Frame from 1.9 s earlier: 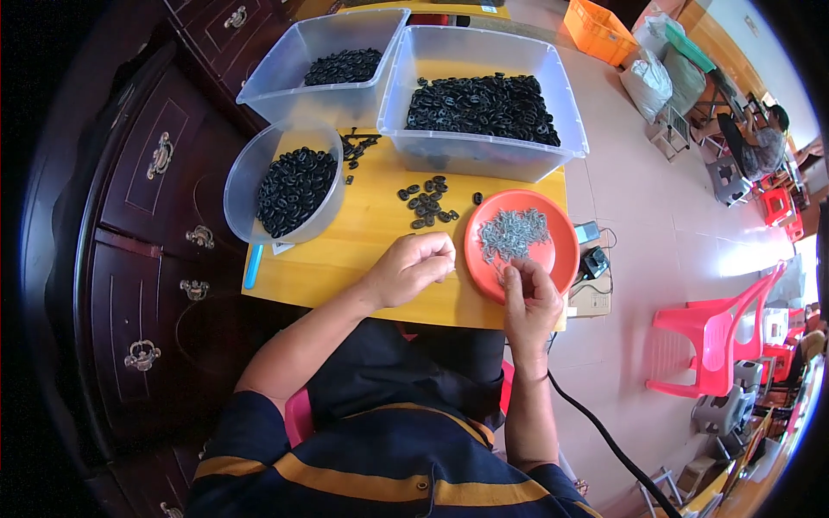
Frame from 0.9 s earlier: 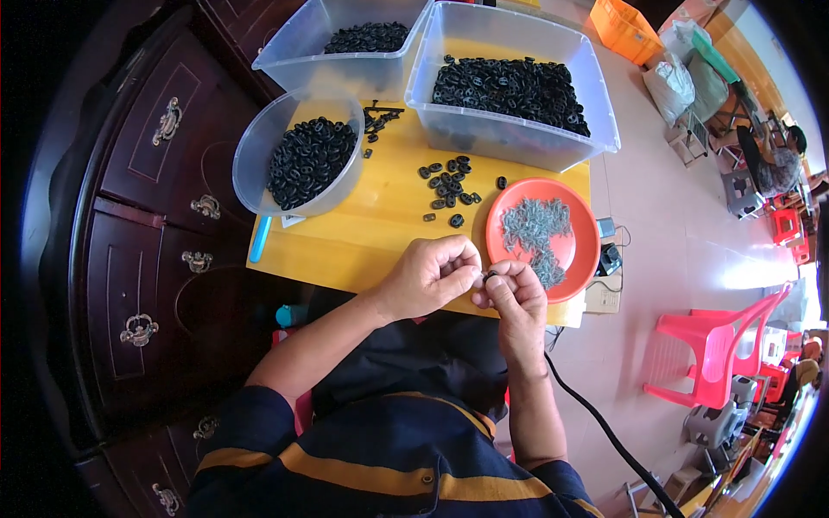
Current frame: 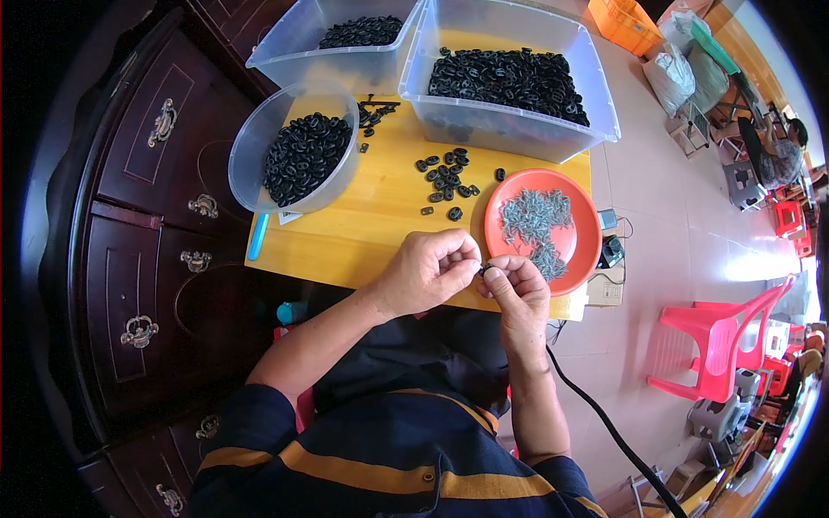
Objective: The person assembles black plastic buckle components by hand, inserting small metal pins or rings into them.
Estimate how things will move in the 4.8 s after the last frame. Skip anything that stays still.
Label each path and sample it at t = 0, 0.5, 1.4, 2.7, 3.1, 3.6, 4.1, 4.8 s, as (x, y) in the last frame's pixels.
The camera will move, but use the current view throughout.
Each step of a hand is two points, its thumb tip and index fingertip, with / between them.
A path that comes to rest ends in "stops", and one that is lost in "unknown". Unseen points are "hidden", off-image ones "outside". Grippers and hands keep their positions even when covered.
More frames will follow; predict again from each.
black oval buckle shell: (435, 197) (435, 197) hidden (463, 249) (468, 264) (468, 264) (474, 268) (484, 270)
left hand: (474, 267)/(471, 265) (474, 272)/(471, 272) (447, 225)/(449, 210) (460, 253)/(469, 246) (464, 271)/(478, 257) (465, 275)/(478, 254) (470, 281)/(487, 262) (487, 280)/(498, 249)

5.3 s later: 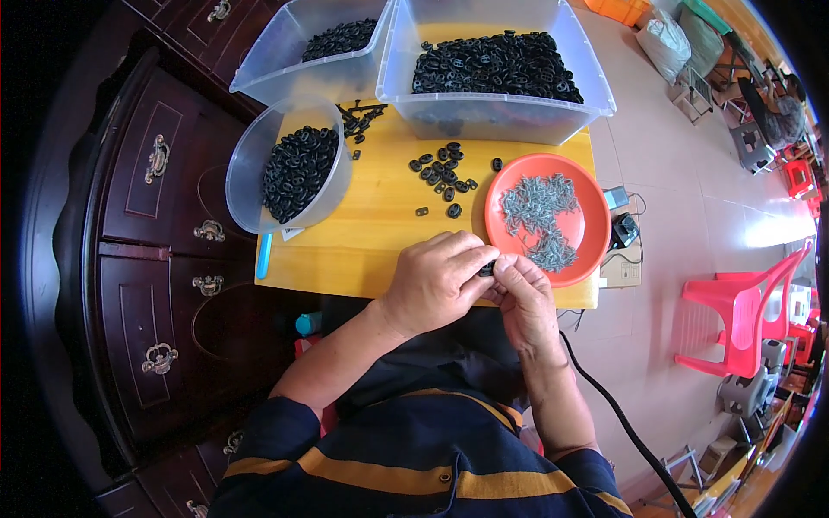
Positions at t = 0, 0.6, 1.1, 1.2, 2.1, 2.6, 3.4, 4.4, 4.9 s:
black oval buckle shell: (487, 269) (487, 267) (465, 274) (465, 274) hidden hidden hidden hidden hidden
left hand: (487, 275)/(494, 250) (491, 274)/(495, 250) (459, 276)/(459, 266) (449, 274)/(449, 266) (452, 221)/(453, 206) (453, 218)/(449, 216) (465, 245)/(465, 245) (527, 238)/(523, 234) (524, 232)/(525, 227)
right hand: (506, 262)/(494, 262) (504, 259)/(492, 262) (483, 276)/(477, 279) (477, 279)/(472, 283) (463, 289)/(462, 289) (462, 286)/(464, 287) (477, 269)/(478, 262) (450, 310)/(451, 304) (451, 308)/(453, 299)

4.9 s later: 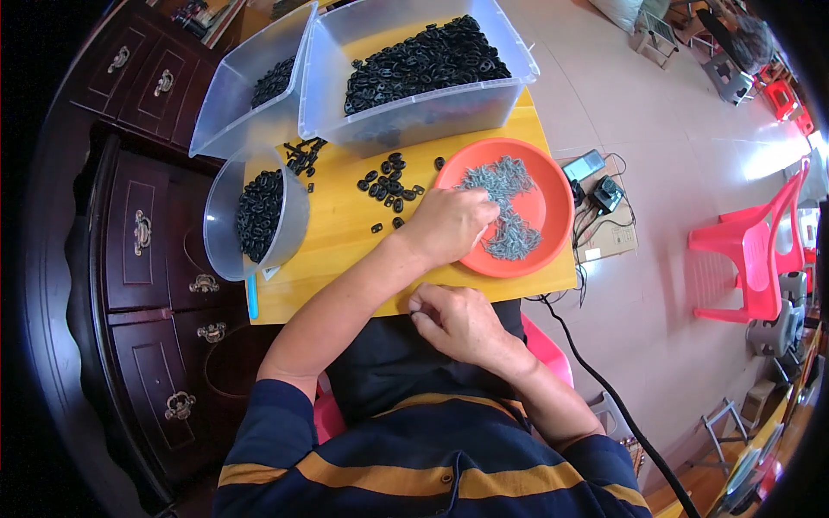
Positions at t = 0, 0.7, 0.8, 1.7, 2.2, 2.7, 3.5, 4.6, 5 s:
small metal spring pin: hidden hidden hidden (435, 253) (429, 272) (431, 273) (429, 274) hidden hidden
left hand: (483, 224)/(483, 219) (482, 227)/(480, 222) (481, 229)/(480, 223) (425, 258)/(426, 251) (421, 276)/(423, 256) stops
right hand: (421, 315)/(421, 307) (421, 314)/(420, 306) (421, 314)/(420, 306) (444, 274)/(440, 257) (446, 275)/(443, 261) (446, 274)/(443, 262) (443, 275)/(440, 263) (442, 281)/(441, 271) (440, 279)/(443, 273)

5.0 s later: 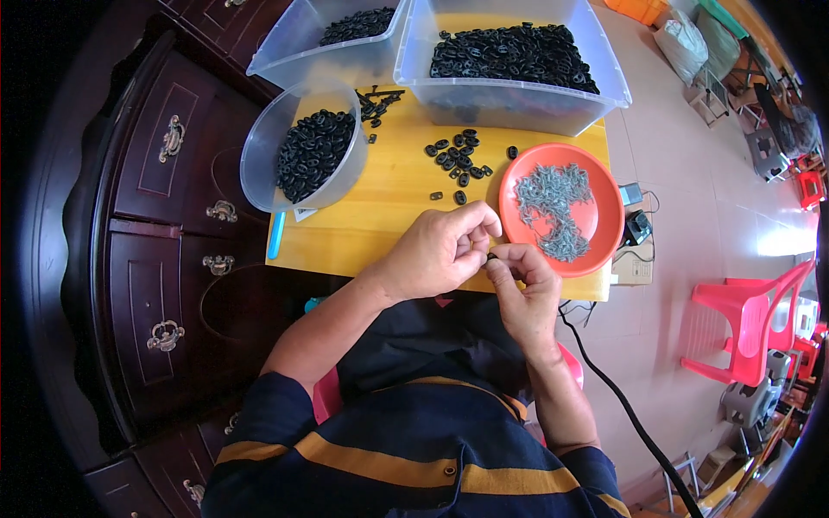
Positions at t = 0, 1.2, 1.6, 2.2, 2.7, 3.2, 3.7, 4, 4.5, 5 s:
small black buckle insert: (491, 258) (497, 256) (497, 256) (502, 253) (500, 254) (527, 242) (533, 239) (534, 241) (532, 243) (525, 245)
black oval buckle shell: (460, 197) hidden (469, 220) (477, 244) (474, 250) (522, 285) (529, 302) (513, 285) (495, 273) (463, 242)
left hand: (482, 253)/(491, 236) (457, 208)/(461, 200) (467, 224)/(472, 215) (477, 257)/(486, 237) (473, 264)/(481, 240) (518, 289)/(523, 279) (522, 308)/(530, 299) (508, 298)/(522, 283) (495, 285)/(507, 270) (466, 247)/(475, 238)
right hand: (492, 262)/(496, 256) (500, 261)/(500, 252) (501, 262)/(501, 251) (505, 257)/(507, 248) (505, 257)/(506, 250) (531, 246)/(531, 239) (538, 242)/(538, 235) stops

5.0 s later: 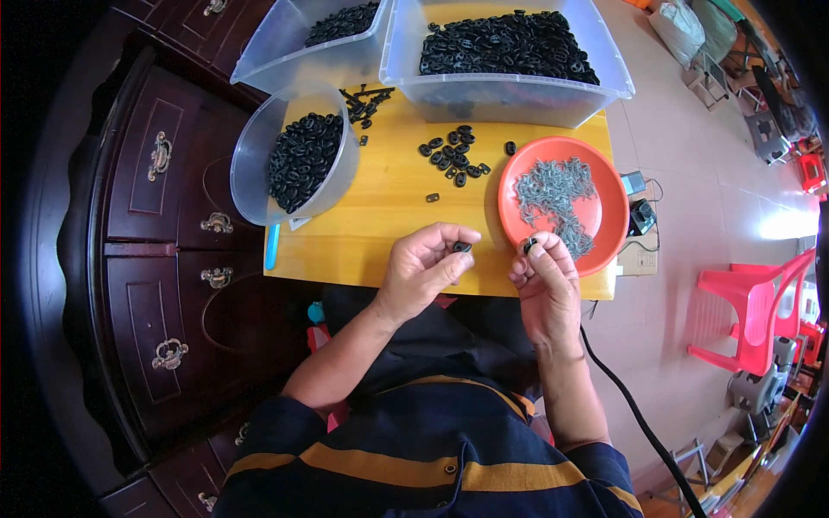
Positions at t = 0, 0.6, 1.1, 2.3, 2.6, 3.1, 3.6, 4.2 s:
small black buckle insert: (526, 247) (517, 250) (503, 258) (489, 265) (489, 264) (484, 267) (488, 266) (498, 261)
black oval buckle shell: (461, 247) (462, 246) (467, 254) (474, 260) (477, 263) (477, 267) (484, 266) (494, 262)
left hand: (466, 252)/(475, 241) (471, 253)/(470, 240) (474, 266)/(485, 240) (472, 273)/(477, 248) (476, 275)/(481, 251) (475, 278)/(485, 257) (487, 286)/(497, 249) (497, 270)/(504, 245)

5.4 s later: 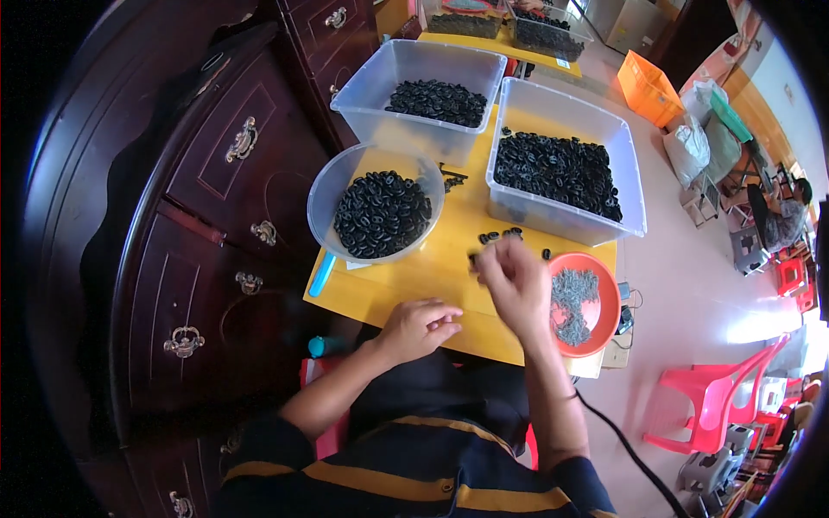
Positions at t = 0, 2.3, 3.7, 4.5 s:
left hand: (456, 328)/(456, 315) (586, 298)/(586, 293) (589, 301)/(588, 293) (535, 317)/(530, 309)
right hand: (483, 254)/(485, 263) (485, 368)/(488, 365) (489, 363)/(491, 360) (553, 322)/(550, 323)

